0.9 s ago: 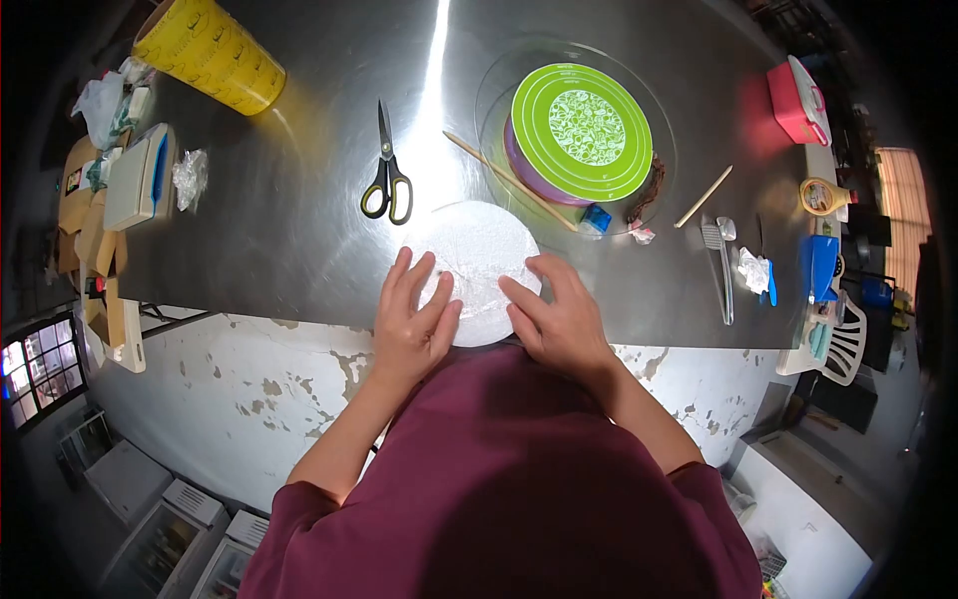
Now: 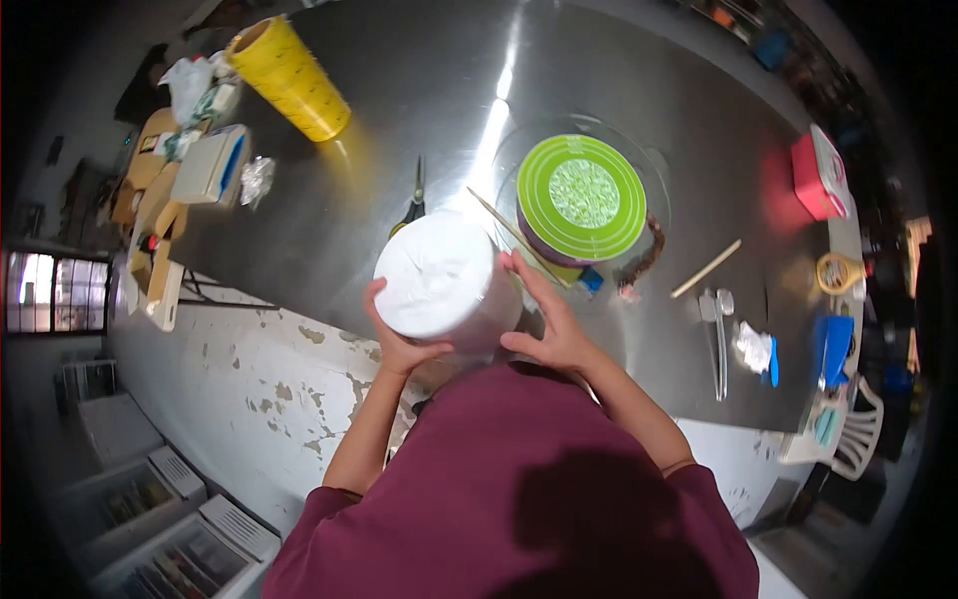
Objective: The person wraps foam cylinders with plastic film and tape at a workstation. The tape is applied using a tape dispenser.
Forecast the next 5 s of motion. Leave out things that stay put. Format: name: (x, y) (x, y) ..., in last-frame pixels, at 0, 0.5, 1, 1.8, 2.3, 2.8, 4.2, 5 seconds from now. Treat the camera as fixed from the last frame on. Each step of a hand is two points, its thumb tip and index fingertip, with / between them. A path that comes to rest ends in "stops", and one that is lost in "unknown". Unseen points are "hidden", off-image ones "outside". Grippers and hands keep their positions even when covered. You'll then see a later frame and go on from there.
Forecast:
white foam cylinder: (445, 283) (480, 302) (516, 307) (556, 305) (555, 303) (564, 308) (560, 277) (569, 235)
left hand: (452, 346)/(378, 280) (401, 306)/(461, 274) (420, 315)/(483, 278) (560, 356)/(504, 335) (568, 364)/(502, 335) (575, 362)/(513, 351) (570, 352)/(502, 289) (547, 323)/(539, 217)
right hand: (503, 340)/(516, 251) (521, 316)/(526, 228) (556, 306)/(564, 236) (596, 341)/(604, 302) (596, 336)/(603, 305) (601, 350)/(608, 297) (597, 348)/(603, 278) (599, 301)/(607, 243)

